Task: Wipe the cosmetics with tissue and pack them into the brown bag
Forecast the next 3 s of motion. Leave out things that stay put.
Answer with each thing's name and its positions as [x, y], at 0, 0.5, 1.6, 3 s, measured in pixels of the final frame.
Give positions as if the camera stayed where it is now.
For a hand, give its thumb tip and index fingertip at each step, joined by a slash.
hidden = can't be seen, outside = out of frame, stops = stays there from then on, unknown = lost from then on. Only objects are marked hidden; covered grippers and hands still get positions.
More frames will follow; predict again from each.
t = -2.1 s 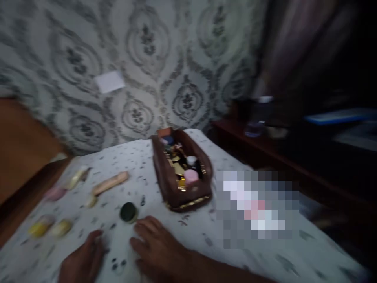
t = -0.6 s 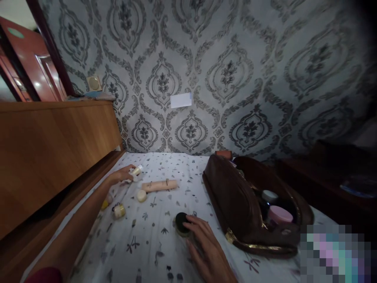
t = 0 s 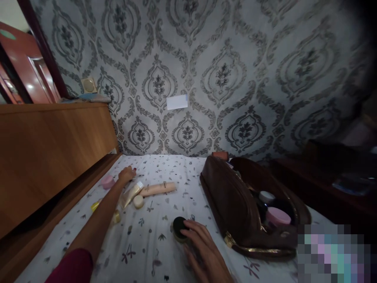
cream tube with white cap: [132, 193] [131, 194] outside outside
left hand: [137, 171]/[133, 169] [142, 178]/[139, 177] [192, 226]/[191, 235] [196, 245]/[194, 242]
right hand: [188, 246]/[180, 232] [189, 247]/[179, 234] [189, 275]/[189, 271] [186, 275]/[185, 258]

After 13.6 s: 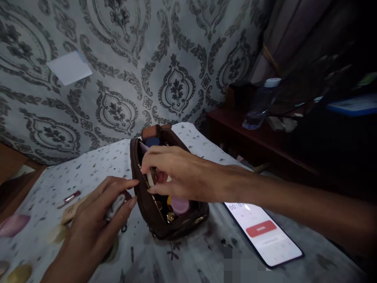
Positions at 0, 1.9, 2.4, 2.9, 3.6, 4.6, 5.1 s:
cream tube with white cap: [151, 178] [160, 165] [154, 174] hidden hidden [152, 169] [167, 142]
crumpled white tissue: [116, 206] hidden hidden [124, 205] [118, 209] [116, 188] [125, 179]
right hand: [151, 188]/[145, 178] [166, 172]/[170, 170] [153, 177]/[150, 176] [147, 173]/[146, 176] [149, 174]/[146, 178] [152, 141]/[152, 144] [185, 158]/[184, 141]

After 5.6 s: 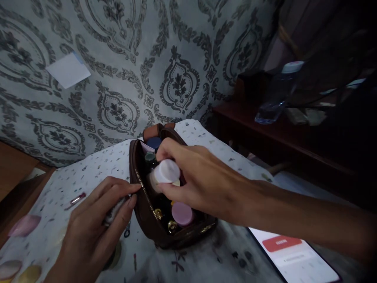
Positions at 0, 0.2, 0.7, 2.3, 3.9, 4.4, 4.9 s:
cream tube with white cap: [164, 175] [153, 176] [144, 173] hidden [152, 175] [152, 175] hidden
green jar with dark lid: [114, 255] [114, 255] [114, 255] [114, 255] hidden hidden [116, 235]
crumpled white tissue: [115, 213] [117, 211] [118, 215] hidden hidden hidden [99, 266]
left hand: [131, 200]/[142, 185] [131, 203]/[142, 186] [132, 204]/[141, 190] outside/[70, 266] unknown
right hand: [166, 180]/[159, 166] [153, 181]/[148, 170] [157, 179]/[144, 175] unknown

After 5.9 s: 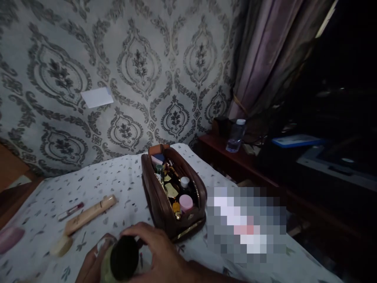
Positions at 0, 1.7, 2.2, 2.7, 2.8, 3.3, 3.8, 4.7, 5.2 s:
green jar with dark lid: [120, 259] [170, 180] hidden hidden hidden hidden hidden hidden hidden
rounded pink cosmetic container: [10, 238] [10, 238] [10, 238] [67, 237] [79, 237] [139, 235] [130, 249] [148, 239] [147, 240]
crumpled white tissue: [105, 247] [113, 257] [52, 233] [10, 227] [8, 228] [120, 250] [116, 231] [131, 234] hidden
left hand: [107, 243]/[112, 247] [119, 243]/[119, 255] [51, 229]/[58, 230] [23, 223]/[15, 223] [23, 220]/[16, 221] [129, 257]/[128, 232] [117, 227]/[126, 230] [134, 264]/[141, 241] [135, 259]/[140, 231]
right hand: outside/[117, 237] [177, 188]/[169, 177] unknown

